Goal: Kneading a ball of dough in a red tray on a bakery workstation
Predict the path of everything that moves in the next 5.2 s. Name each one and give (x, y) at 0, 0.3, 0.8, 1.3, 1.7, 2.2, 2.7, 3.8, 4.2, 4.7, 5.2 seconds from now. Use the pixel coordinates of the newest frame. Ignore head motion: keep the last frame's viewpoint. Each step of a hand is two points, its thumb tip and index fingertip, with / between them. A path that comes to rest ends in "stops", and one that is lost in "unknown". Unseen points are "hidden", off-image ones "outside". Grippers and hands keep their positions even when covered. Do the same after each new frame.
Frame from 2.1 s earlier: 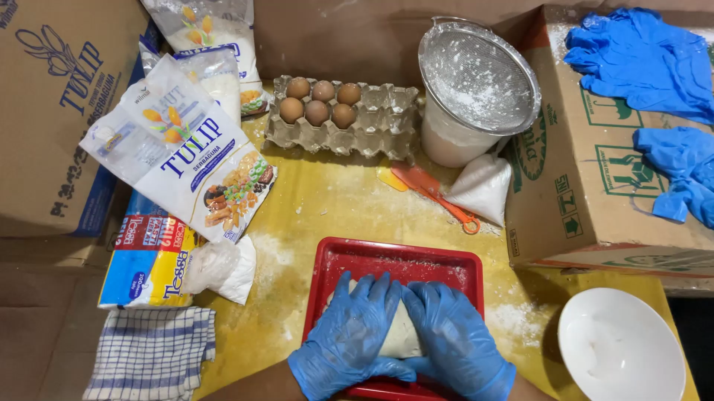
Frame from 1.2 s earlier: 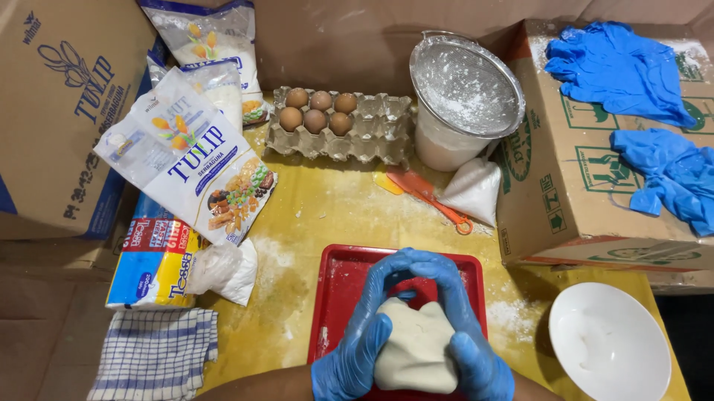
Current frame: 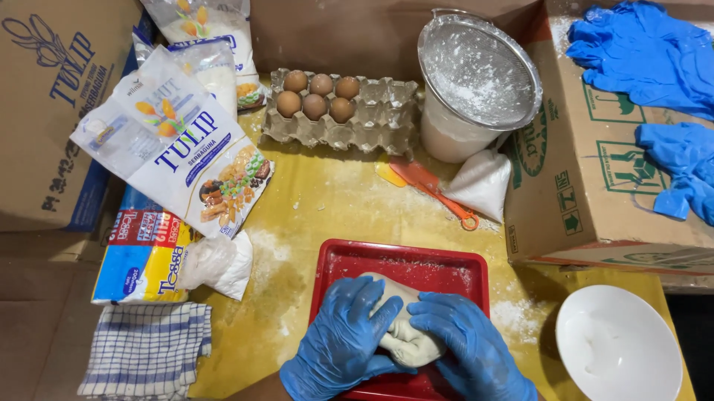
ball of white dough: (402, 321) (402, 324) (406, 324) (405, 319) (403, 326) (402, 331) (397, 327) (398, 326) (405, 327) (416, 394) (417, 390)
left hand: (414, 359)/(395, 300) (419, 361)/(391, 326) (420, 364)/(388, 335) (412, 318)/(394, 289) (408, 302)/(384, 304) (405, 313)/(385, 313) (396, 292)/(372, 297) (413, 370)/(388, 313) (403, 355)/(389, 310) (392, 324)/(440, 276) (411, 369)/(433, 337)
right hand: (416, 353)/(415, 321) (425, 341)/(425, 322) (410, 373)/(421, 317) (391, 351)/(403, 287) (400, 341)/(404, 308) (401, 346)/(401, 319) (414, 300)/(414, 295) (386, 346)/(400, 309) (408, 359)/(407, 311) outside/(408, 316) outside/(420, 326)

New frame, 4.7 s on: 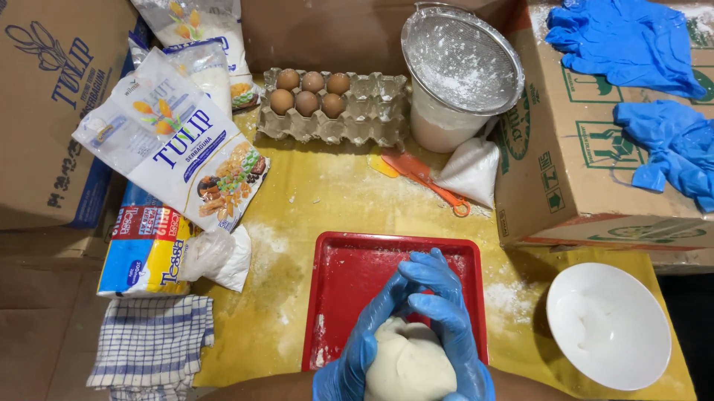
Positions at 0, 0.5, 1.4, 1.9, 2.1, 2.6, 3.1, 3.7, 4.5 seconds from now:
ball of white dough: (408, 362) (410, 359) (411, 311) stops
left hand: (384, 298)/(429, 253) (402, 336)/(426, 313) (425, 335)/(391, 291) (423, 339)/(391, 294) (421, 339)/(388, 296) (418, 340)/(387, 297) (420, 336)/(389, 296) (415, 346)/(387, 299) (413, 348)/(383, 302)
right hand: (439, 375)/(400, 292) (420, 384)/(412, 300) (405, 323)/(408, 296) (416, 324)/(410, 295) (414, 324)/(410, 295) (414, 321)/(409, 295) (421, 323)/(411, 294) (418, 322)/(410, 298) (415, 321)/(408, 297)

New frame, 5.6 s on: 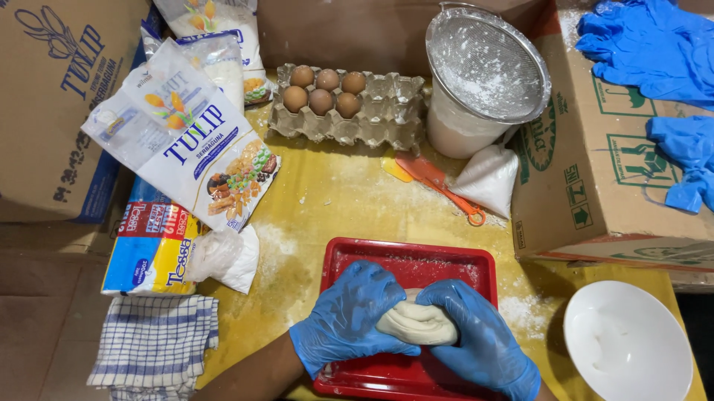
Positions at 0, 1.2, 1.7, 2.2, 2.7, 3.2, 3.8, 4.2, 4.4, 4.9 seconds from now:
ball of white dough: (416, 321) (416, 321) (416, 322) (416, 333) (420, 325) (414, 319) (402, 313) stops
left hand: (419, 357)/(393, 310) (421, 356)/(396, 308) (421, 356)/(395, 308) (419, 364)/(391, 323) (408, 351)/(391, 310) (405, 336)/(394, 313) (394, 331)/(396, 295) (400, 310)/(391, 289) (404, 322)/(393, 286) (408, 353)/(391, 296)
right hand: (422, 331)/(417, 306) (422, 329)/(418, 306) (423, 330)/(419, 308) (423, 332)/(436, 333) (445, 340)/(437, 309) (442, 330)/(437, 308) (432, 341)/(428, 317) (401, 349)/(415, 284) stops

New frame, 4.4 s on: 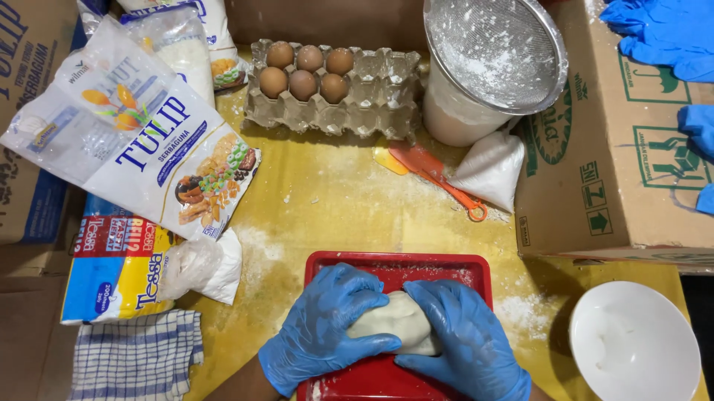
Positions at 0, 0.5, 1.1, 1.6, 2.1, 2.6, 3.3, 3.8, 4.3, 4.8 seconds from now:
left hand: (399, 340)/(386, 300) (404, 373)/(385, 306) (405, 358)/(411, 333) (400, 357)/(394, 298) (410, 354)/(393, 304) (408, 344)/(393, 309) (357, 286)/(367, 287) (372, 296)/(367, 298) (385, 304)/(379, 295) (370, 306)/(386, 294)
right hand: (391, 358)/(409, 289) (394, 360)/(412, 290) (405, 342)/(416, 300) (400, 363)/(399, 293) (406, 354)/(411, 292) (433, 327)/(434, 292) (427, 316)/(405, 286) (419, 310)/(403, 281) (411, 318)/(402, 277) (426, 308)/(413, 288)

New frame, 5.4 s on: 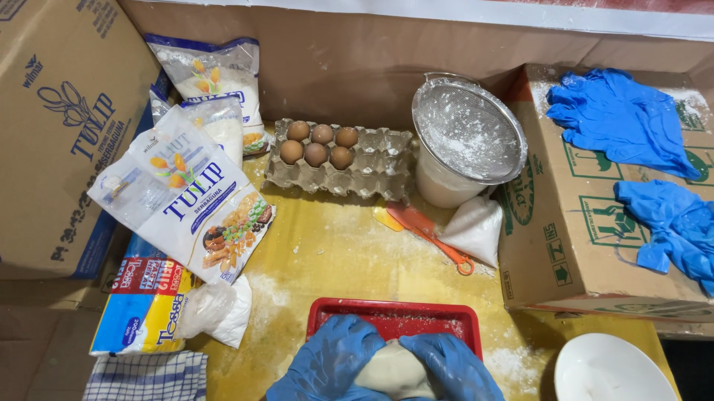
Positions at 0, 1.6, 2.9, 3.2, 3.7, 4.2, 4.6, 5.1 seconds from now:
ball of white dough: (394, 369) outside (407, 394) (404, 392) (408, 382) (406, 381) (390, 378) (403, 377)
left hand: (366, 353)/(379, 343) outside/(432, 388) outside/(372, 398) outside/(380, 369) outside/(391, 360) (409, 378)/(384, 372) outside/(409, 355) outside/(394, 354)
right hand: (416, 348)/(412, 329) outside/(427, 330) outside/(427, 396) outside/(424, 359) outside/(410, 356) (408, 386)/(413, 359) outside/(409, 374) outside/(407, 340)

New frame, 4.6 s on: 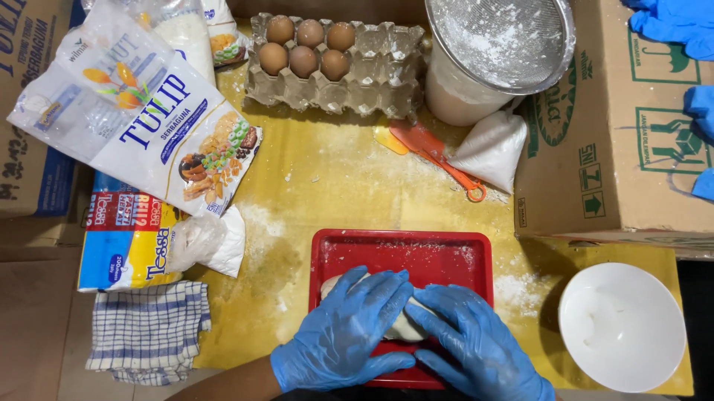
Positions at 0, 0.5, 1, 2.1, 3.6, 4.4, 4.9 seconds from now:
ball of white dough: (390, 309) (405, 305) (411, 322) (457, 361) (402, 301) (392, 305) (400, 300)
left hand: (418, 358)/(411, 288) (413, 349)/(396, 283) (401, 363)/(397, 303) (330, 264)/(351, 231) (415, 312)/(384, 294) (406, 313)/(403, 282) (426, 338)/(397, 263)
right hand: (413, 353)/(410, 306) (400, 331)/(410, 271) (433, 355)/(418, 294) (494, 377)/(507, 362) (416, 308)/(425, 303) (397, 355)/(401, 305) (386, 331)/(398, 263)

